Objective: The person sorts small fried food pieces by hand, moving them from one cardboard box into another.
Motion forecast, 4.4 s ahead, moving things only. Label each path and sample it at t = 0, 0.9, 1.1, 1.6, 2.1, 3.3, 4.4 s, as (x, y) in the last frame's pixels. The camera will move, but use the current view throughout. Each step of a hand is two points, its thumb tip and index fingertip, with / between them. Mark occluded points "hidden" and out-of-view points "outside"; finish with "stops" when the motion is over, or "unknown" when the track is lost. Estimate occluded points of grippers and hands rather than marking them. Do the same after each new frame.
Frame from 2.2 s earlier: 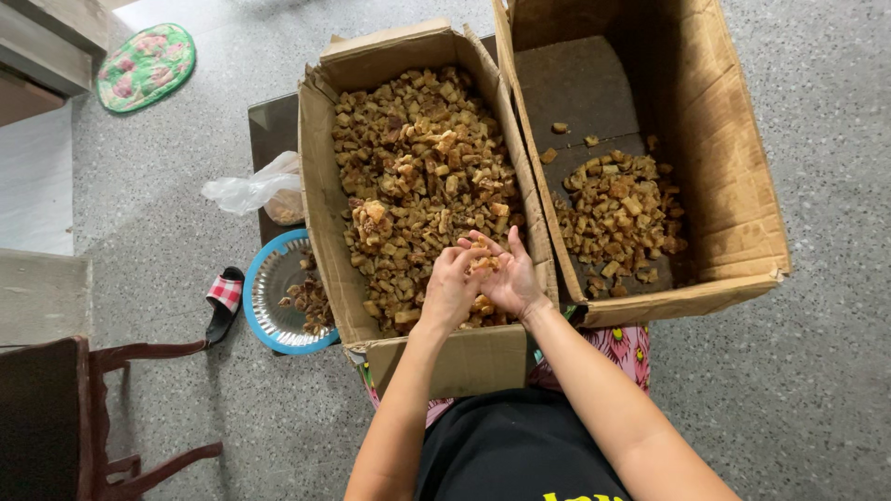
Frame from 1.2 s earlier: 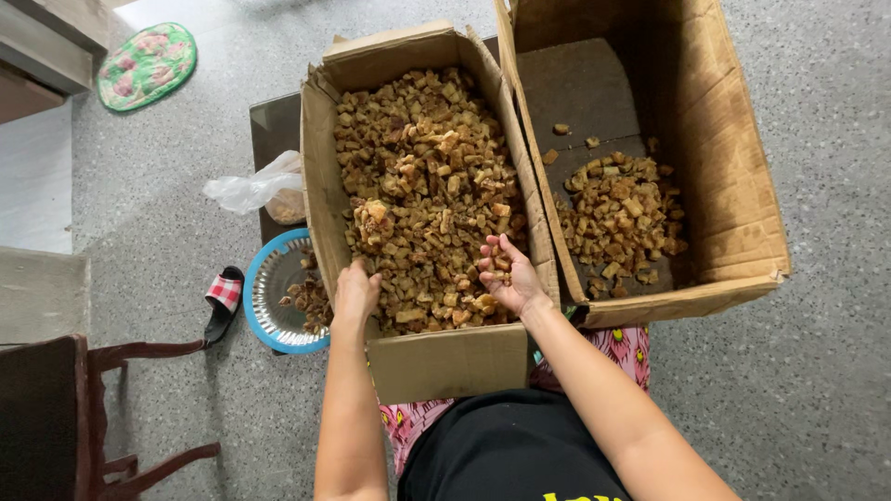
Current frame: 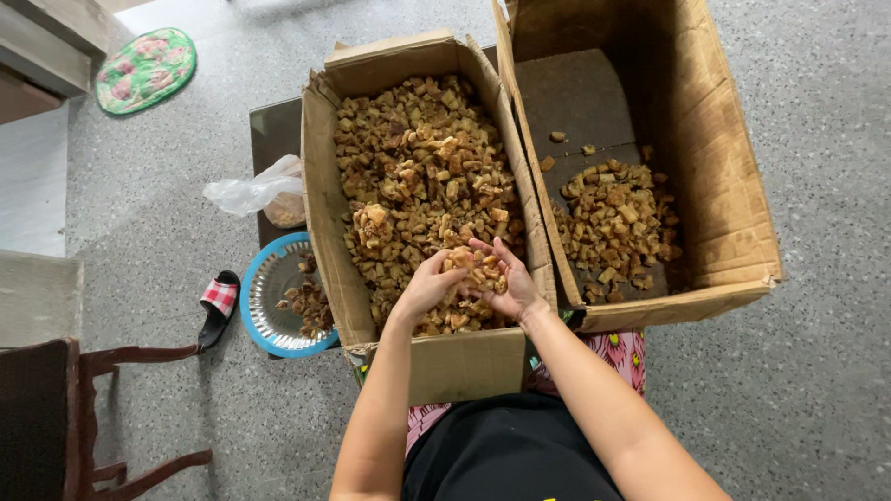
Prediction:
left hand: (465, 270)/(469, 260) (459, 249)/(458, 249) (459, 255)/(458, 253) (465, 253)/(462, 257) (456, 242)/(465, 245) (485, 260)/(493, 235) (464, 245)/(459, 229)
right hand: (500, 239)/(472, 242) (488, 247)/(468, 252) (476, 260)/(466, 254) (475, 261)/(463, 260) (497, 250)/(482, 245) (507, 235)/(468, 250) (499, 249)/(470, 239)

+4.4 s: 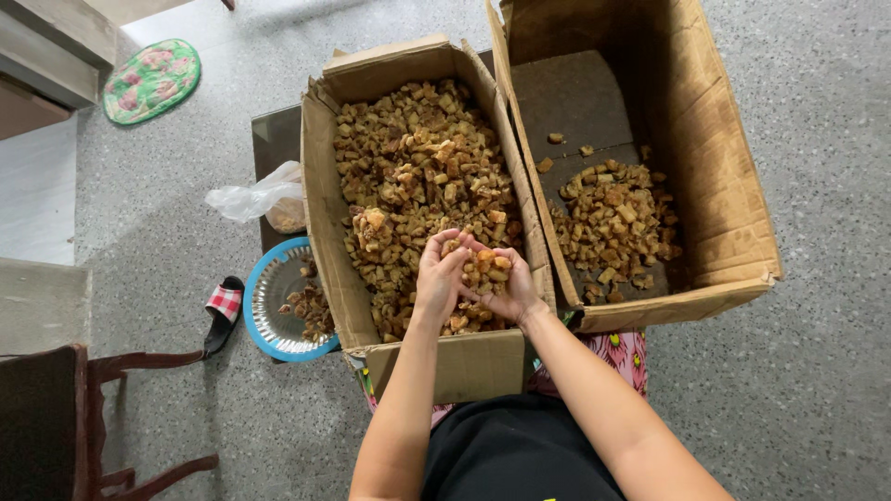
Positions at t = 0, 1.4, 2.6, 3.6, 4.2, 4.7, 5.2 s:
handful of fried food pieces: (483, 270) (479, 271) (615, 207) hidden hidden hidden hidden
small fried food piece: hidden hidden (434, 263) (459, 274) (464, 274) (462, 275) (478, 279)
left hand: (461, 246)/(455, 231) (448, 259)/(450, 248) (420, 263)/(438, 256) (445, 270)/(458, 269) (458, 275)/(461, 267) (451, 273)/(463, 271) (486, 286)/(489, 268)
right hand: (496, 250)/(467, 240) (493, 246)/(467, 242) (649, 154)/(643, 164) (473, 268)/(463, 262) (473, 266)/(463, 263) (471, 273)/(469, 269) (485, 263)/(475, 267)

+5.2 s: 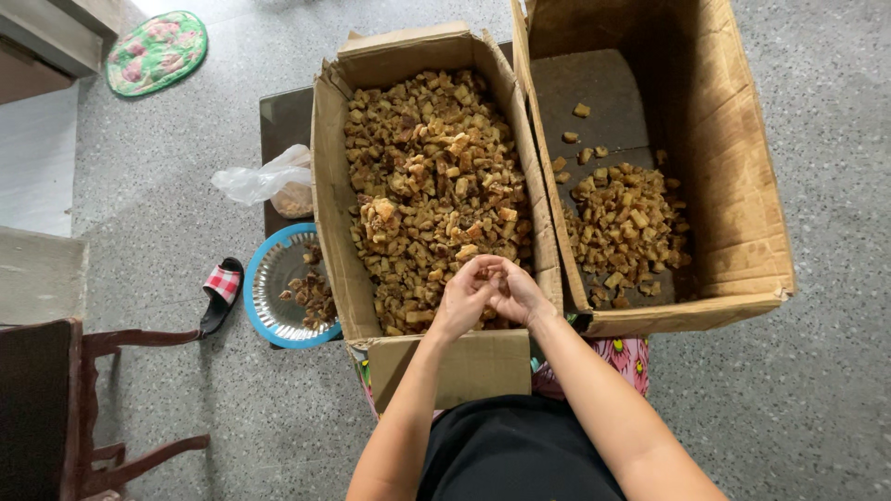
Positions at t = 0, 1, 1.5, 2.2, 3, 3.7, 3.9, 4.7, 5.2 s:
large clump of fried pieces: (379, 216) (379, 216) (375, 208) (451, 263) (477, 265) (470, 269) (477, 259) (464, 268) (469, 272)
small fried food piece: (486, 276) (389, 237) hidden hidden hidden hidden hidden hidden hidden
left hand: (494, 283)/(498, 265) (385, 243)/(404, 244) (393, 197)/(364, 196) (439, 256)/(436, 236) (479, 282)/(467, 248) (435, 256)/(441, 254) (446, 254)/(443, 250) (463, 263)/(441, 248) (470, 270)/(459, 248)
right hand: (493, 259)/(483, 263) (576, 211)/(574, 203) (503, 252)/(492, 251) (496, 251)/(485, 253) (481, 266)/(480, 249) (508, 245)/(490, 247) (502, 248)/(490, 243) (490, 267)/(483, 259) (491, 261)/(484, 260)

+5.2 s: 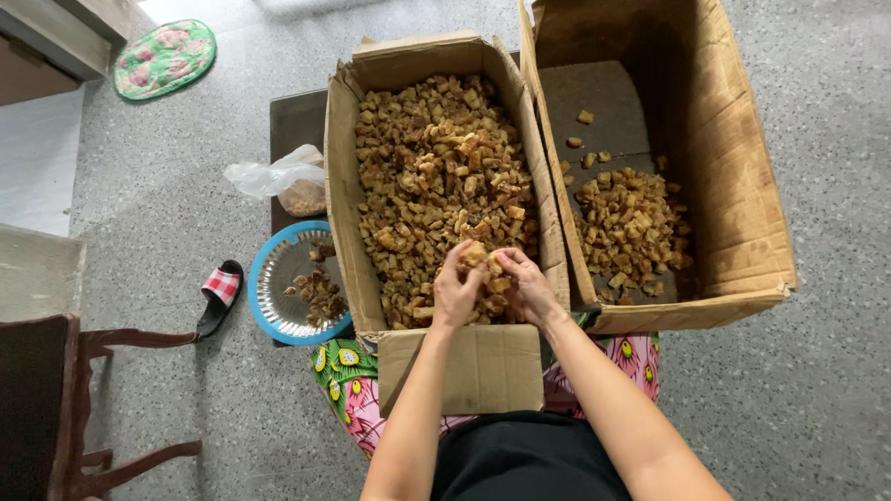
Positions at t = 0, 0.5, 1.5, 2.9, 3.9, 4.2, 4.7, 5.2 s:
left hand: (480, 263)/(470, 242) (446, 262)/(454, 234) (480, 270)/(464, 256) (452, 256)/(465, 247) (472, 262)/(473, 256) (476, 266)/(477, 262) (468, 268)/(475, 258) (478, 272)/(472, 259)
right hand: (501, 255)/(494, 255) (504, 239)/(500, 247) (509, 243)/(487, 253) (503, 254)/(490, 248) (498, 248)/(473, 251) (491, 257)/(474, 246) (511, 245)/(492, 241) (491, 257)/(480, 264)

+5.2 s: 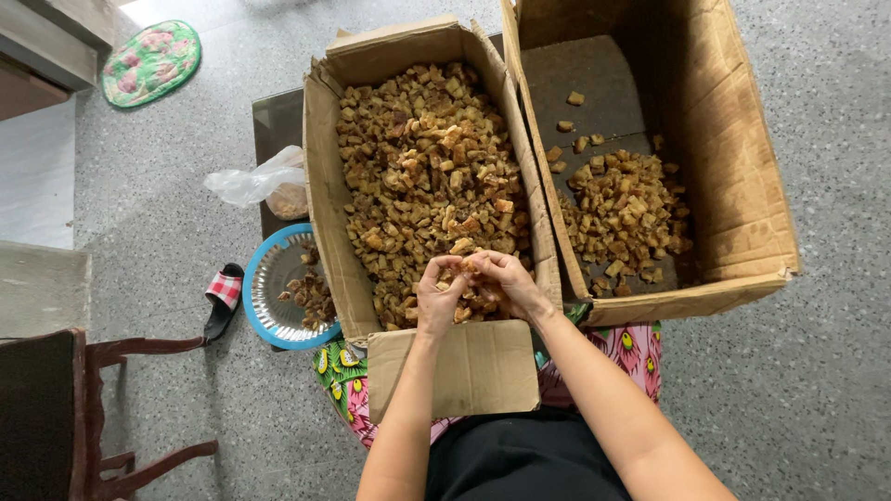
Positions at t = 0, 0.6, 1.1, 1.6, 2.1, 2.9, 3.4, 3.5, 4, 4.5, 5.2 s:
large clump of fried pieces: (468, 271) (473, 269) (445, 271) (444, 261) (453, 263) (459, 259) (463, 265) stops
left hand: (467, 272)/(460, 259) (461, 269)/(463, 258) (430, 263)/(433, 245) (425, 257)/(435, 239) (437, 262)/(441, 245) (448, 264)/(452, 253) (441, 262)/(454, 255) (439, 263)/(452, 254) (443, 264)/(451, 251) (469, 274)/(466, 254) (464, 266)/(460, 252)
right hand: (477, 258)/(467, 265) (473, 266)/(467, 266) (504, 235)/(493, 242) (620, 173)/(630, 159) (455, 272)/(454, 251) (471, 262)/(466, 260) (483, 252)/(476, 244) (493, 250)/(482, 242) (496, 241)/(484, 245) (477, 258)/(470, 254) (481, 250)/(467, 264)

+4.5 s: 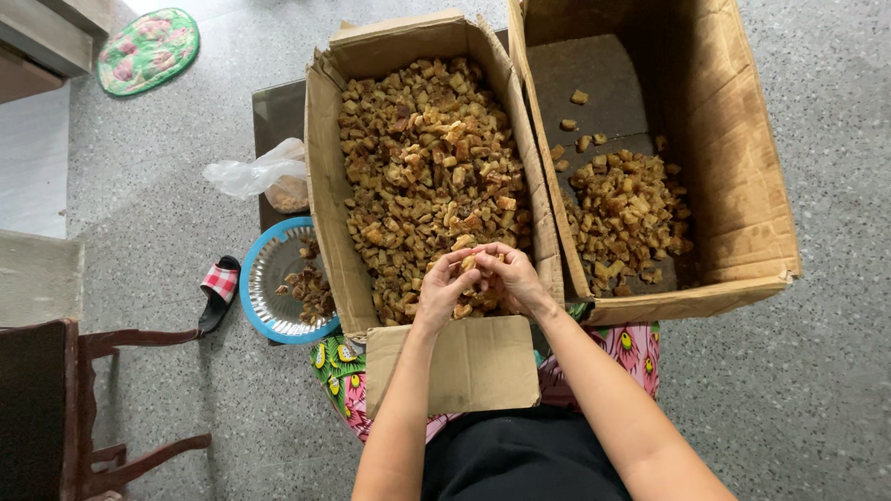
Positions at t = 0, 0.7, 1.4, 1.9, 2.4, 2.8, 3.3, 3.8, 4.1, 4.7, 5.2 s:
large clump of fried pieces: (471, 264) (470, 260) (453, 265) (470, 257) (473, 260) (476, 258) (474, 259) (477, 260) (481, 261) (511, 256) (537, 234)
left hand: (473, 270)/(470, 251) (468, 262)/(464, 249) (427, 248)/(446, 254) (454, 259)/(469, 248) (459, 262)/(465, 248) (455, 264)/(454, 248) (470, 268)/(462, 256) (472, 268)/(466, 261) (444, 256)/(445, 252) (460, 257)/(454, 229) (446, 259)/(438, 242)
right hand: (482, 254)/(474, 251) (485, 247)/(471, 260) (475, 270)/(461, 256) (483, 257)/(476, 249) (489, 249)/(481, 251) (493, 252)/(482, 251) (484, 259)/(473, 247) (487, 256)/(480, 252) (498, 247)/(483, 243) (533, 224)/(498, 229) (564, 199)/(533, 210)

